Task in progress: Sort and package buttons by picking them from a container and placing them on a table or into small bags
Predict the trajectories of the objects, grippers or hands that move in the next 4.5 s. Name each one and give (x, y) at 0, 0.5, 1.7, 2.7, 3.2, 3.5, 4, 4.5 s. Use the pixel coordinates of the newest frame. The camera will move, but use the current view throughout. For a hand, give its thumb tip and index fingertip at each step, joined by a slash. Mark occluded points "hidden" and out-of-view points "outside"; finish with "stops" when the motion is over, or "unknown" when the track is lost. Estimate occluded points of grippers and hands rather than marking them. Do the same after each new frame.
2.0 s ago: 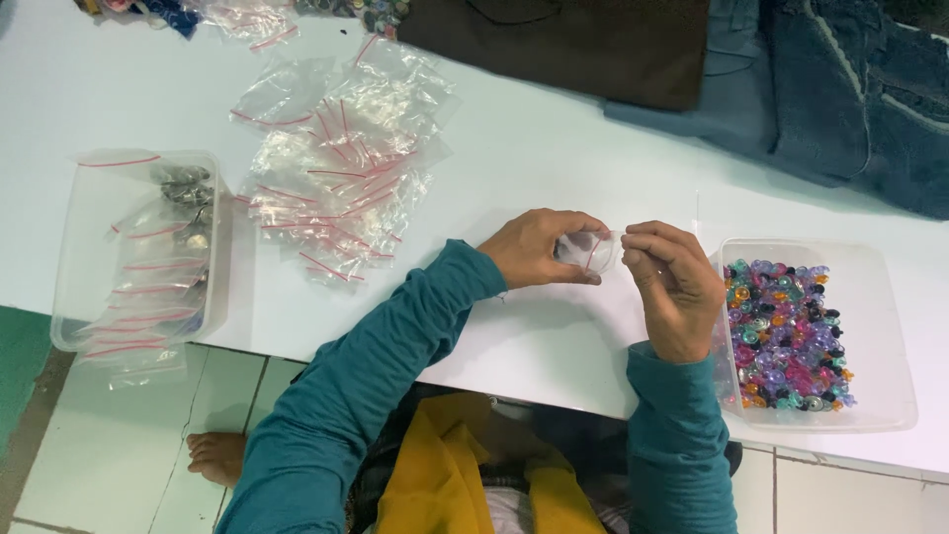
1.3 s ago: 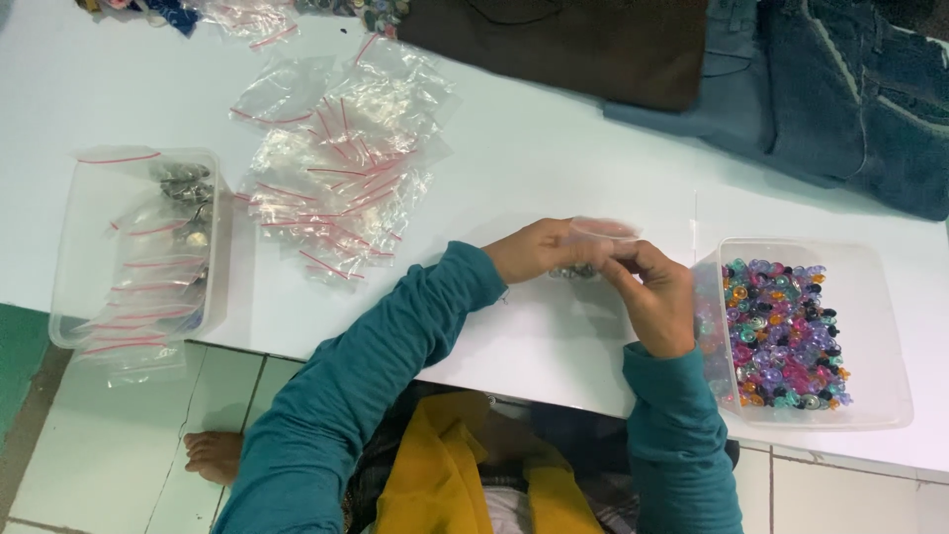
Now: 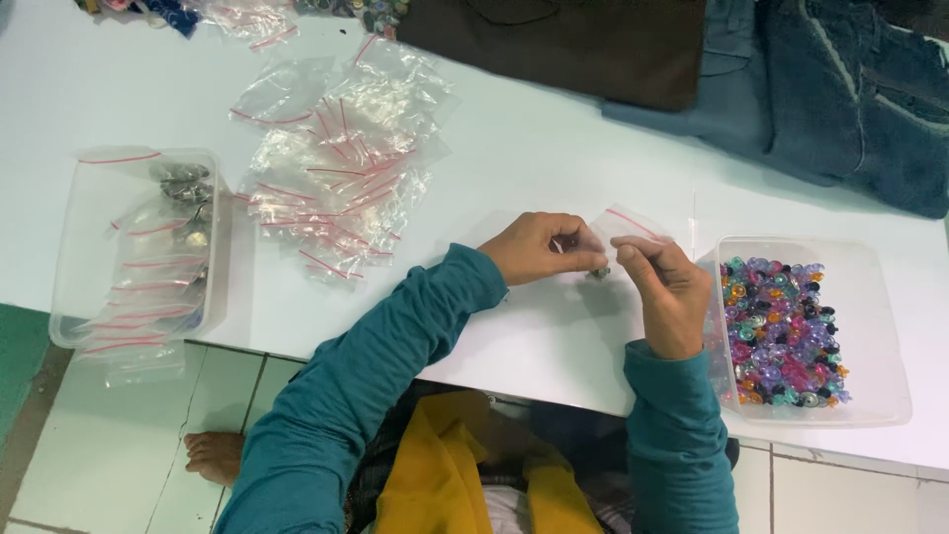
small zip bag of metal buttons: (611, 245) (602, 255) (343, 235) (194, 186) (163, 168) stops
left hand: (605, 263)/(595, 256) (602, 251)/(600, 236) (97, 237)/(29, 181) (117, 201)/(112, 175) (287, 308)/(284, 251) (624, 347)/(636, 333) (751, 282)/(752, 287) (742, 281)/(748, 285)
right hand: (621, 244)/(620, 239) (625, 243)/(613, 262) (295, 256)/(299, 251) (186, 182)/(145, 161) (422, 279)/(397, 220) (744, 365)/(723, 335) (833, 320)/(809, 299) (789, 313)/(773, 293)

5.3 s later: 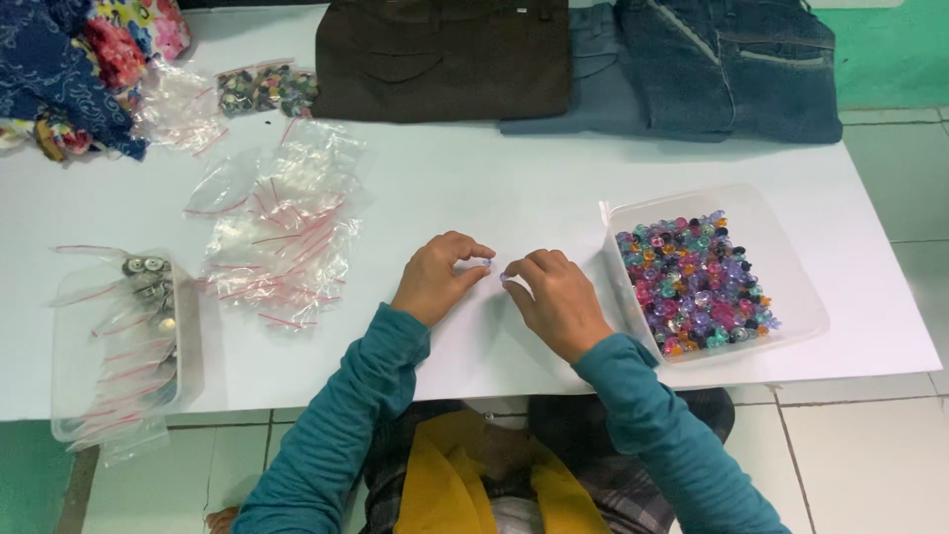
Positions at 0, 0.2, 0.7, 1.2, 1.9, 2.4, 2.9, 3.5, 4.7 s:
translucent purple button: hidden hidden hidden hidden hidden hidden (559, 258) (483, 281) (483, 287)
translucent purple button: hidden hidden hidden hidden hidden hidden (595, 278) (494, 281) (492, 285)
left hand: (486, 272)/(491, 255) (484, 280)/(487, 264) (536, 254)/(541, 247) (671, 243)/(668, 246) (672, 255)/(673, 238) (685, 252)/(691, 232) (563, 268)/(570, 250) (487, 294)/(488, 270) (683, 296)/(680, 290)
right hand: (512, 283)/(511, 274) (500, 277)/(500, 270) (583, 286)/(576, 274) (687, 272)/(684, 258) (690, 266)/(694, 253) (705, 251)/(704, 236) (593, 287)/(584, 264) (504, 288)/(496, 261) (706, 294)/(700, 274)

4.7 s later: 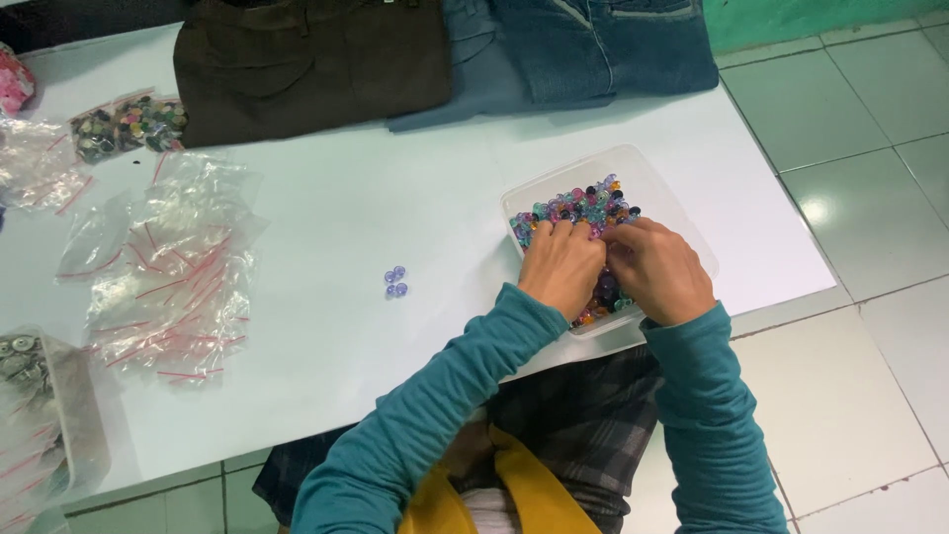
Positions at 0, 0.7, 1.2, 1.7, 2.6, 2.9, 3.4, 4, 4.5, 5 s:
translucent purple button: hidden (440, 312) (426, 304) (414, 297) stops
translucent purple button: hidden hidden hidden hidden (568, 277) (440, 325) (418, 314) stops
left hand: (590, 263)/(586, 258) (398, 319)/(391, 310) (408, 301)/(403, 286) (599, 263)/(600, 265) (508, 280)/(503, 271) (387, 329)/(381, 327) (399, 306)/(396, 293) (524, 217)/(520, 216) (522, 218)/(522, 210) (522, 222)/(531, 215)
right hand: (609, 257)/(601, 239) (438, 315)/(423, 305) (438, 310)/(427, 297) (615, 289)/(616, 279) (565, 283)/(565, 266) (434, 329)/(428, 319) (435, 321)/(426, 309) (551, 243)/(549, 234) (547, 237)/(551, 234) (546, 244)/(547, 236)

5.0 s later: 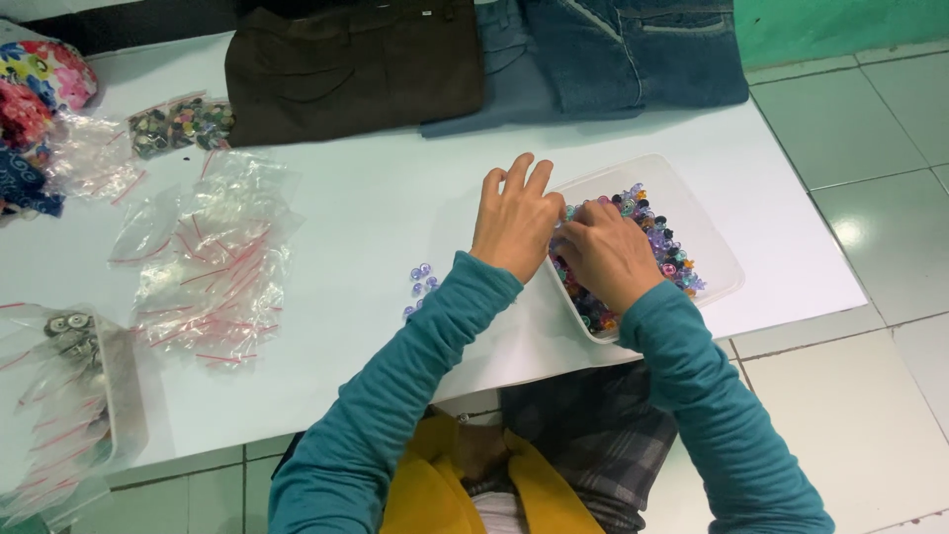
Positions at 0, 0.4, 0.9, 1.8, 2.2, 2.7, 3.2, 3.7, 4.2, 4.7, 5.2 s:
clear zip bag with red seal: hidden hidden hidden (188, 342) (179, 359) (163, 376) (273, 293) (334, 251) (340, 230) (358, 248) (360, 240)
translucent purple button: hidden (538, 238) (404, 276) (392, 278) (386, 279) (386, 279) (386, 279) (386, 279) (386, 279) hidden hidden
translucent purple button: hidden hidden (448, 282) (422, 269) stops
left hand: (543, 224)/(552, 217) (529, 246)/(536, 231) (402, 284)/(402, 271) (259, 334)/(257, 324) (171, 409)/(169, 392) (210, 376)/(171, 357) (253, 306)/(228, 317) (342, 239)/(335, 222) (355, 215)/(333, 233) (363, 222)/(355, 244) (380, 224)/(363, 218)
right hand: (566, 247)/(567, 239) (567, 240)/(567, 234) (449, 285)/(440, 276) (297, 292)/(292, 285) (224, 367)/(206, 366) (224, 347)/(200, 349) (320, 248)/(314, 242) (357, 219)/(352, 215) (365, 216)/(357, 210) (359, 244)/(367, 228) (368, 238)/(373, 234)

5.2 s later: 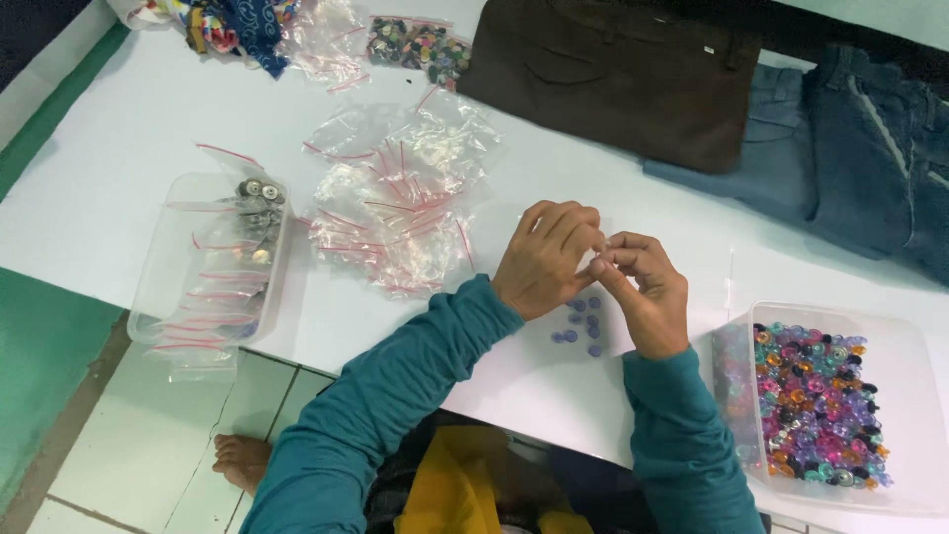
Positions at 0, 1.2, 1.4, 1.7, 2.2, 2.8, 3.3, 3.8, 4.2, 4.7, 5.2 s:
clear zip bag with red seal: (596, 267) (565, 230) (575, 245) (586, 258) (553, 204) (584, 260) (566, 231) (571, 243) (588, 275) (553, 219) (569, 252)
translucent purple button: (578, 306) (578, 306) (578, 306) (578, 306) (578, 306) (616, 262) hidden hidden hidden hidden hidden
translucent purple button: (592, 320) (592, 320) (592, 320) (592, 320) (592, 320) (592, 320) (592, 320) (589, 316) (619, 272) hidden hidden
translucent purple button: (571, 335) (571, 335) (571, 335) (571, 335) (571, 335) (571, 335) (571, 335) (571, 335) (571, 335) (572, 336) (601, 293)
left hand: (612, 257)/(600, 242) (585, 257)/(583, 196) (596, 276)/(593, 215) (604, 287)/(603, 228) (580, 238)/(574, 173) (598, 290)/(600, 231) (587, 263)/(588, 200) (589, 275)/(592, 214) (603, 305)/(608, 248) (576, 250)/(571, 187) (587, 280)/(587, 222)
right hand: (592, 263)/(596, 260) (576, 288)/(576, 278) (617, 253)/(625, 239) (626, 252)/(630, 234) (591, 305)/(586, 287) (620, 266)/(625, 255) (602, 310)/(603, 289) (596, 323)/(595, 310) (613, 281)/(618, 261) (577, 346)/(569, 315) (599, 301)/(599, 284)

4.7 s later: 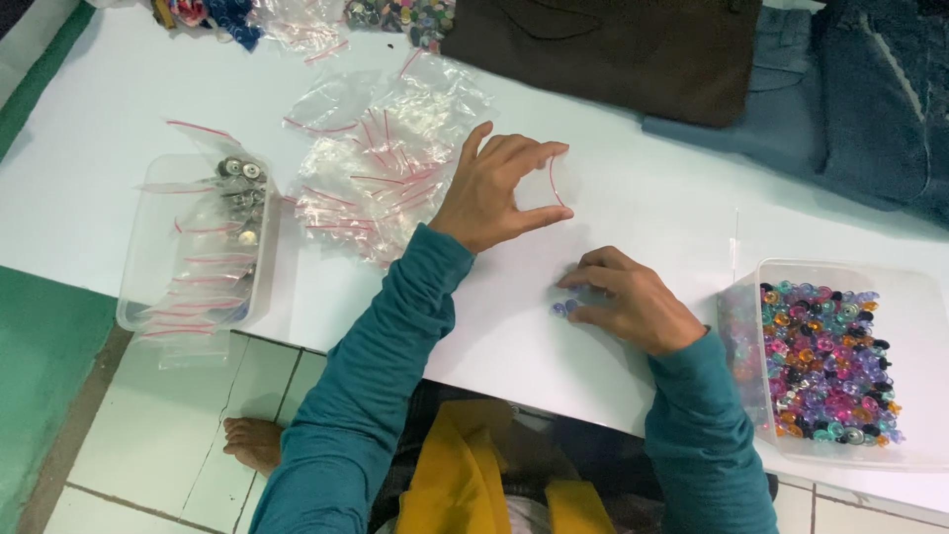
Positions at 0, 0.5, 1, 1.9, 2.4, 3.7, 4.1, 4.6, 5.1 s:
clear zip bag with red seal: (544, 182) (563, 217) (568, 223) (572, 228) (593, 246) (619, 237) (620, 232) (612, 236) (610, 240)
translucent purple button: (571, 306) (600, 260) hidden hidden hidden hidden hidden hidden hidden
translucent purple button: (596, 319) (596, 319) (596, 319) (616, 255) hidden hidden hidden hidden hidden
left hand: (570, 215)/(564, 148) (583, 246)/(582, 184) (590, 255)/(591, 193) (596, 264)/(601, 201) (605, 252)/(629, 216) (598, 264)/(593, 251) (606, 245)/(602, 245) (604, 231)/(603, 227) (614, 252)/(616, 232)
right hand: (575, 314)/(566, 283) (596, 267)/(596, 250) (607, 268)/(610, 242) (613, 263)/(619, 244) (656, 236)/(657, 217) (614, 234)/(619, 238) (636, 223)/(630, 231) (621, 229)/(621, 240) (638, 227)/(637, 227)

